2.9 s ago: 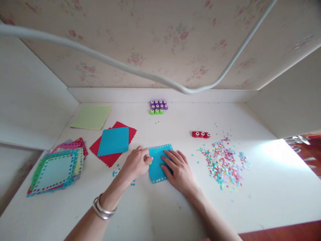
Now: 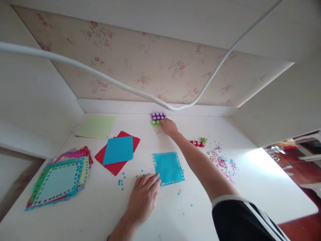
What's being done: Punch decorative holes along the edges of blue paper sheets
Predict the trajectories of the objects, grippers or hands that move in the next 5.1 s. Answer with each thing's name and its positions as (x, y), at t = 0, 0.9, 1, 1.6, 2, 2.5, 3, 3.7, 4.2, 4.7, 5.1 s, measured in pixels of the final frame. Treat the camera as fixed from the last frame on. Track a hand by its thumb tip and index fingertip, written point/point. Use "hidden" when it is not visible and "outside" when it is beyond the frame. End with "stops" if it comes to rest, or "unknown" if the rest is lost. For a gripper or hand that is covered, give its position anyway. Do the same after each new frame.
blue paper sheet with punched border: (168, 168) (168, 168) (169, 166) (172, 170) (173, 164) (172, 168) (172, 168) (173, 169) (173, 171) (169, 171) (168, 172)
green craft punch: (162, 123) (153, 162) (153, 161) (153, 165) (153, 165) (155, 165) (154, 166) (155, 167) (155, 168) stops
left hand: (157, 187)/(164, 180) (153, 166)/(152, 156) (154, 165)/(153, 156) (152, 169)/(154, 162) (152, 169)/(153, 161) (153, 168)/(154, 162) (153, 168)/(155, 162) (153, 169)/(155, 162) (153, 170)/(156, 162) (155, 173)/(156, 164) (155, 174)/(156, 166)
right hand: (161, 124)/(159, 122) (171, 158)/(173, 150) (175, 162)/(181, 152) (179, 168)/(181, 162) (180, 164)/(178, 164) (178, 166)/(176, 167) (177, 167)/(176, 167) (178, 168)/(176, 168) (178, 168)/(177, 168) (176, 169)/(178, 159) (170, 177)/(169, 164)

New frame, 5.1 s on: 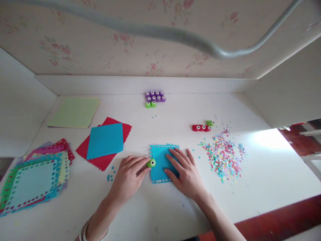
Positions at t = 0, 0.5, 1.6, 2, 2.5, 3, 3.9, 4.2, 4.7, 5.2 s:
green craft punch: (151, 163) (152, 162) (152, 161) (151, 161) (150, 162) (135, 161) (210, 120) (206, 122) stops
left hand: (150, 168)/(151, 159) (149, 167)/(151, 158) (151, 164)/(151, 155) (158, 158)/(155, 159) (156, 159)/(153, 161) (137, 167)/(137, 155) (157, 187)/(161, 181) (156, 186)/(161, 180) (158, 186)/(163, 176) (160, 187)/(164, 177)
right hand: (168, 170)/(166, 156) (168, 169)/(166, 156) (168, 169)/(166, 156) (168, 169)/(166, 156) (168, 170)/(166, 156) (168, 170)/(167, 157) (212, 120)/(211, 119) (207, 121)/(207, 121) (179, 114)/(177, 110) (155, 109)/(154, 106)

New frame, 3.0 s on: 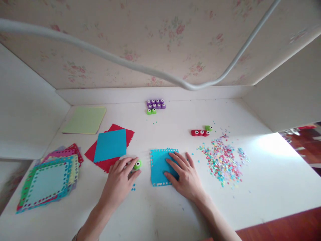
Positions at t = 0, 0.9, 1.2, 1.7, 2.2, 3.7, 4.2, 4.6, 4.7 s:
green craft punch: (137, 164) (206, 125) (204, 127) stops
green craft punch: (154, 111) (154, 111) (154, 111) (154, 111) (154, 112) (147, 161) (148, 161) (150, 165) (151, 165)
left hand: (139, 169)/(139, 159) (158, 189)/(161, 183) (157, 187)/(161, 182) (158, 188)/(163, 178) (161, 188)/(164, 179) (146, 166)/(147, 158) (147, 167)/(146, 159) (150, 170)/(151, 163) (151, 171)/(151, 163)
right hand: (168, 172)/(167, 160) (208, 125)/(208, 124) (205, 126)/(205, 126) (177, 120)/(176, 116) (156, 116)/(155, 113) unknown

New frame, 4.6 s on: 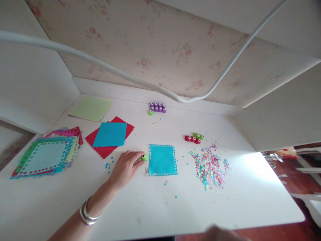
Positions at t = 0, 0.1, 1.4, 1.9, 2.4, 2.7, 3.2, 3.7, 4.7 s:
left hand: (144, 162)/(145, 155) (144, 162)/(145, 155) (143, 160)/(145, 153) (144, 163)/(147, 156) (144, 164)/(146, 158) (144, 164)/(146, 159) (144, 164)/(147, 158) (145, 164)/(146, 155) (150, 158)/(147, 161)

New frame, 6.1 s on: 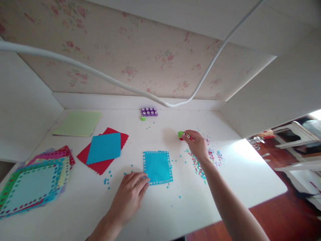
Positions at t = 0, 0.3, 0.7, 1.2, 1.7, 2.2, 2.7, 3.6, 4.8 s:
blue paper sheet with punched border: (157, 167) (157, 167) (157, 167) (157, 167) (157, 167) (157, 167) (162, 166) (161, 161) (160, 161)
green craft punch: (143, 118) (143, 118) (143, 118) (143, 120) (138, 146) (140, 166) (142, 167) stops
left hand: (148, 184)/(152, 179) (145, 185)/(150, 184) (145, 184)/(150, 184) (146, 186)/(152, 181) (146, 187)/(153, 179) (138, 174)/(140, 167) (142, 171)/(143, 163) stops
right hand: (183, 136)/(182, 134) (186, 130)/(187, 130) (185, 129)/(187, 128) (142, 121)/(141, 116) (142, 147)/(135, 140) (159, 157)/(159, 150) (166, 163)/(168, 155) (168, 158)/(168, 152) (167, 157)/(167, 152)

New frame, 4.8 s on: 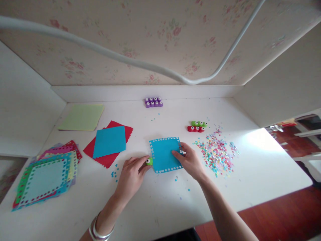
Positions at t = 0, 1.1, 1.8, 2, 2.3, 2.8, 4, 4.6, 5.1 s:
green craft punch: (149, 161) (150, 163) (152, 163) (151, 163) (152, 163) (151, 164) (149, 163) (148, 164) (136, 165)
left hand: (150, 166)/(150, 157) (150, 169)/(150, 159) (149, 168)/(151, 160) (148, 168)/(151, 160) (149, 167)/(151, 160) (149, 168)/(151, 161) (156, 159)/(153, 163) (150, 158)/(149, 161) (137, 170)/(138, 159)
right hand: (174, 150)/(174, 145) (172, 157)/(174, 143) (164, 166)/(161, 155) (164, 166)/(161, 155) unknown

